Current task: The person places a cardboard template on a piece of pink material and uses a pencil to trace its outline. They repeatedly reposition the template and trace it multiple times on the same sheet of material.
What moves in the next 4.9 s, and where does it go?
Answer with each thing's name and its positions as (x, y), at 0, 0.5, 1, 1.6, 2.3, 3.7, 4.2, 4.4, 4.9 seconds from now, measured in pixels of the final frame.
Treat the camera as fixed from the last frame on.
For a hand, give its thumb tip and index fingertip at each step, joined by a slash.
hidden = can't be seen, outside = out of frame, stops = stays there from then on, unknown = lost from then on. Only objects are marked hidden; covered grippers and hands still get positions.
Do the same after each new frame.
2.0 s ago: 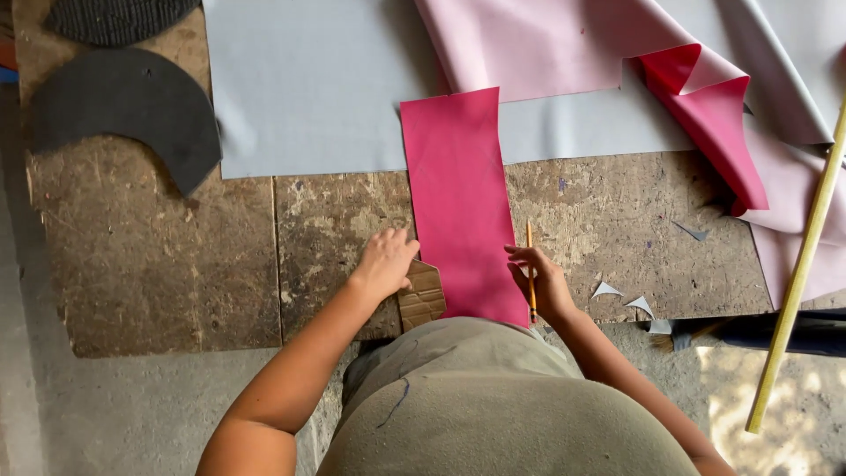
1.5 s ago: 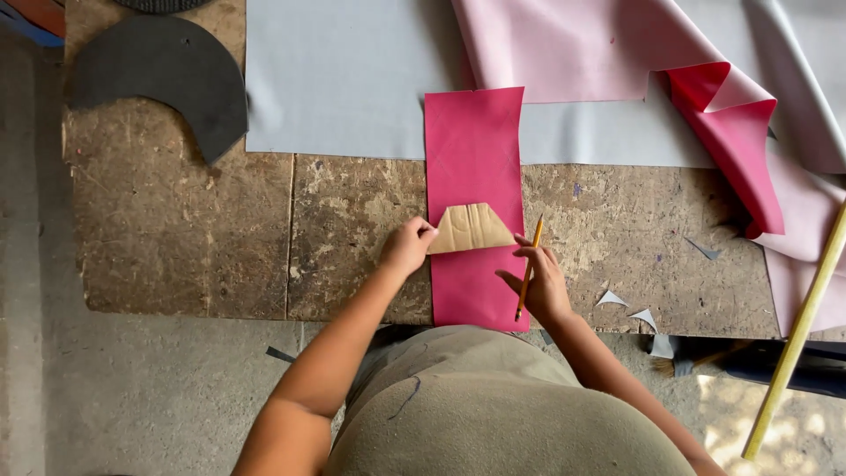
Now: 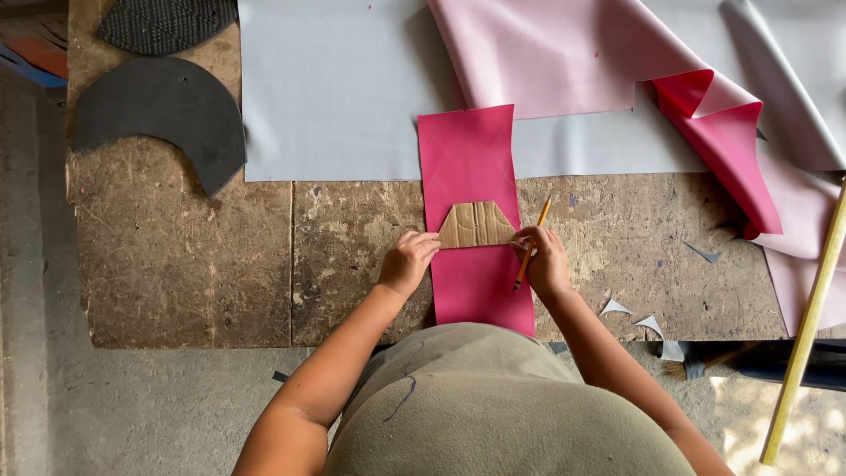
yellow pencil: (531, 245) (528, 244) (528, 244) (527, 242) (518, 220) (479, 196) (535, 201) (531, 210) (534, 217)
left hand: (436, 251)/(439, 247) (436, 249)/(440, 247) (436, 248)/(441, 247) (437, 249)/(441, 246) (491, 269)/(487, 241) (477, 262)/(484, 245) (487, 251)/(492, 231) stops
right hand: (509, 241)/(519, 233) (510, 242)/(514, 233) (509, 241)/(515, 234) (510, 242)/(516, 232) (495, 202)/(489, 201) (459, 205)/(457, 204) (508, 200)/(503, 199) (509, 208)/(505, 213) (515, 219)/(515, 227)

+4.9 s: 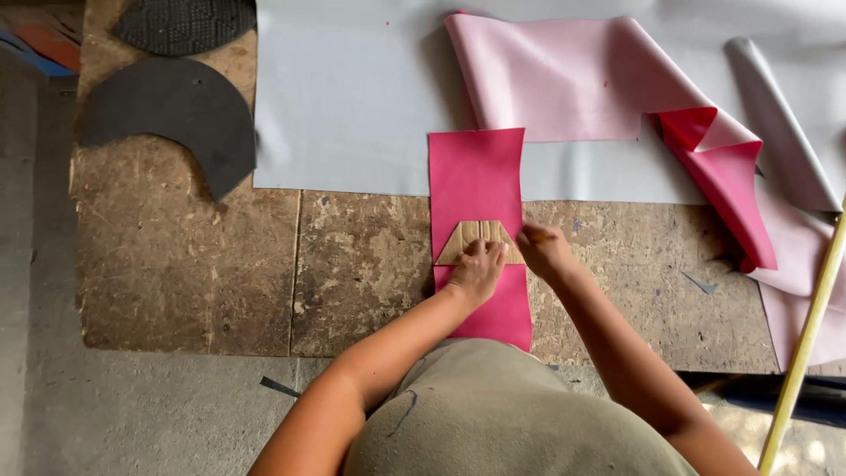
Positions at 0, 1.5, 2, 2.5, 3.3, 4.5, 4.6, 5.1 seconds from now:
trapezoid cardboard template: (480, 243) (478, 331) (476, 323) (479, 285) (476, 285) (479, 278) stops
yellow pencil: (537, 235) (517, 325) (516, 323) (520, 287) (512, 288) (496, 337) (483, 329) (471, 318)
left hand: (495, 265)/(496, 252) (453, 342)/(454, 303) (451, 350)/(455, 308) (457, 311)/(452, 270) (457, 304)/(448, 268) (464, 274)/(491, 272) (478, 275)/(484, 269) (496, 285)/(473, 271)
right hand: (518, 237)/(518, 245) (493, 334)/(501, 312) (498, 353)/(499, 319) (501, 315)/(504, 282) (492, 308)/(499, 283) (473, 325)/(466, 317) (467, 323)/(463, 319) (450, 299)/(446, 297)

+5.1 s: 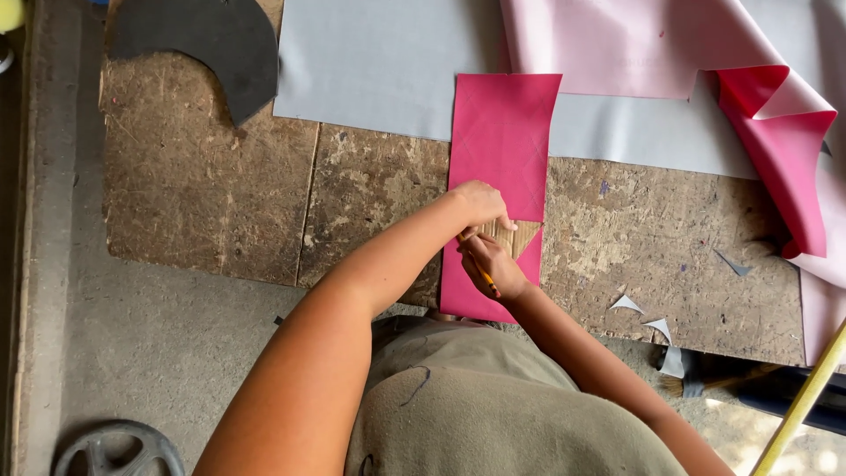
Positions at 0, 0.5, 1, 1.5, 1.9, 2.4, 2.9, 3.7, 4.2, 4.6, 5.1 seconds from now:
trapezoid cardboard template: (500, 237) (498, 238) (500, 240) (500, 243) (502, 242) (499, 244) (499, 243) (493, 273) (490, 292) (497, 287) (492, 250)
yellow pencil: (482, 272) (490, 284) (508, 299) (535, 285) (548, 282) (580, 252) (573, 239) (590, 301) (535, 296) (549, 306) (544, 273)
left hand: (514, 244)/(492, 229) (513, 241)/(493, 224) (512, 235)/(497, 223) (514, 238)/(502, 235) (512, 235)/(503, 233) (522, 239)/(521, 244) (519, 235)/(518, 244) (482, 293)/(476, 269) (450, 302)/(460, 275) (452, 302)/(447, 295) (446, 266)/(451, 262)
right hand: (463, 250)/(459, 248) (474, 271)/(479, 270) (491, 293)/(490, 292) (511, 279)/(509, 283) (532, 279)/(530, 285) (564, 247)/(556, 244) (556, 236)/(551, 245) (579, 283)/(569, 281) (508, 301)/(524, 290) (523, 315)/(537, 302) (522, 274)/(535, 268)

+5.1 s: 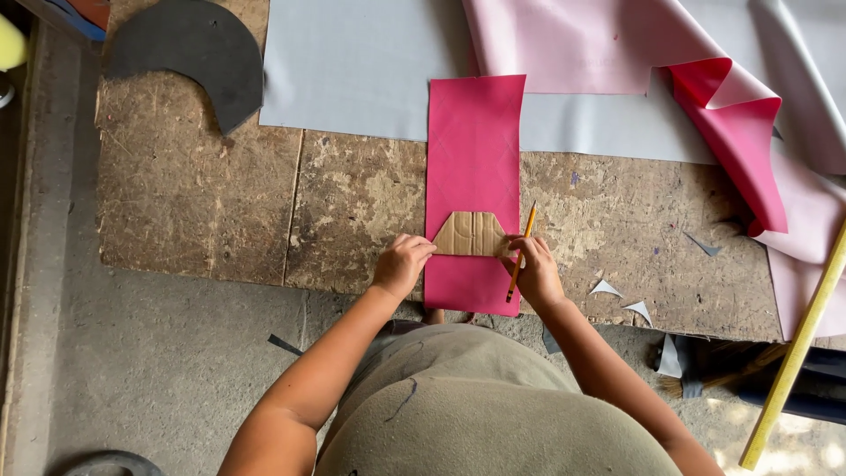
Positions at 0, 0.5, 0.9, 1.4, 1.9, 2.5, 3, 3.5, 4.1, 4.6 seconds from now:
trapezoid cardboard template: (471, 235) (472, 236) (474, 235) (472, 235) (472, 233) (470, 231) (461, 252) (471, 235) stops
yellow pencil: (521, 253) (522, 254) (523, 252) (519, 250) (520, 248) (518, 244) (448, 221) (427, 246) (500, 196) (532, 233)
left hand: (429, 255)/(434, 252) (429, 256)/(435, 253) (430, 255)/(436, 253) (429, 255)/(436, 254) (429, 253)/(436, 253) (484, 272)/(484, 249) (487, 273)/(482, 254) (484, 271)/(485, 255) (476, 268)/(491, 255) (477, 270)/(495, 253)
right hand: (501, 256)/(511, 248) (501, 257)/(512, 251) (502, 257)/(512, 247) (501, 256)/(509, 247) (500, 254)/(510, 247) (496, 251)/(505, 240) (431, 231)/(435, 230) (423, 248)/(432, 249) (481, 198)/(481, 196) (510, 228)/(504, 231)

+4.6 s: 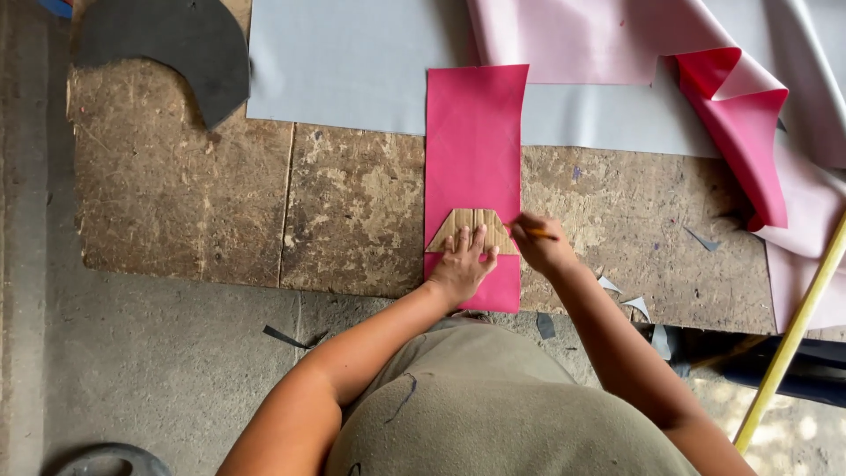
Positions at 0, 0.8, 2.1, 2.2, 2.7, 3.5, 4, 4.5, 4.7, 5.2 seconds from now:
trapezoid cardboard template: (472, 231) (481, 232) (529, 203) (528, 198) (494, 225) (477, 168) stops
yellow pencil: (534, 233) (519, 229) (564, 226) (563, 217) (526, 239) (511, 183) stops
bright pink material strip: (473, 188) (473, 188) (484, 139) (487, 132) stops
left hand: (477, 269)/(495, 251) (483, 217)/(476, 217) (444, 167)/(449, 154) (449, 187)/(454, 177) (486, 276)/(484, 219) (456, 174)/(456, 146) (456, 179)/(449, 155) (454, 183)/(445, 159) (455, 182)/(448, 159) (452, 173)/(451, 157)
right hand: (511, 228)/(505, 231) (499, 218)/(495, 211) (528, 231)/(556, 208) (527, 225)/(556, 199) (508, 213)/(518, 225) (492, 197)/(506, 171) (494, 194)/(505, 171) (496, 188)/(509, 167) stops

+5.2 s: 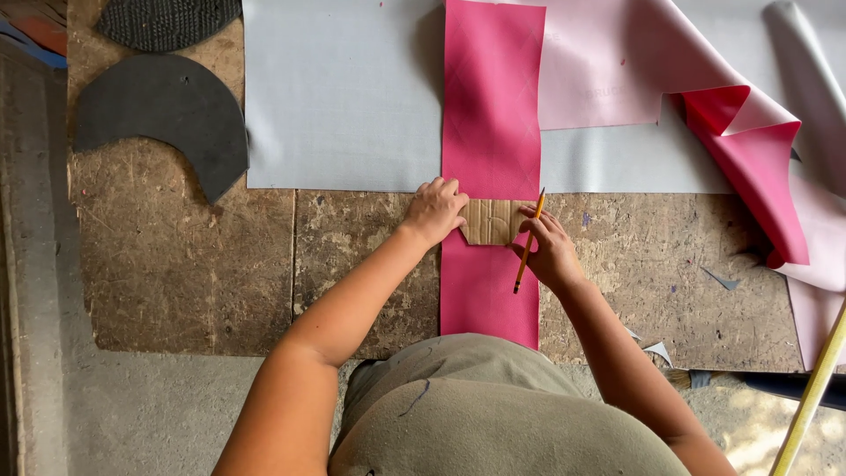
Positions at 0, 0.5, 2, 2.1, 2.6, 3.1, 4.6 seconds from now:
yellow pencil: (529, 241) (529, 240) (490, 248) (474, 236) (476, 238) (520, 267) (555, 238)
left hand: (461, 223)/(459, 208) (482, 226)/(487, 213) (525, 215)/(501, 208) (517, 222)/(502, 207) (516, 220)/(503, 203) (519, 219)/(509, 209) (516, 221)/(504, 212)
right hand: (512, 244)/(522, 230) (511, 244)/(520, 228) (467, 240)/(476, 243) (449, 223)/(460, 225) (452, 225)/(465, 229) (492, 257)/(487, 254) (535, 226)/(528, 235)

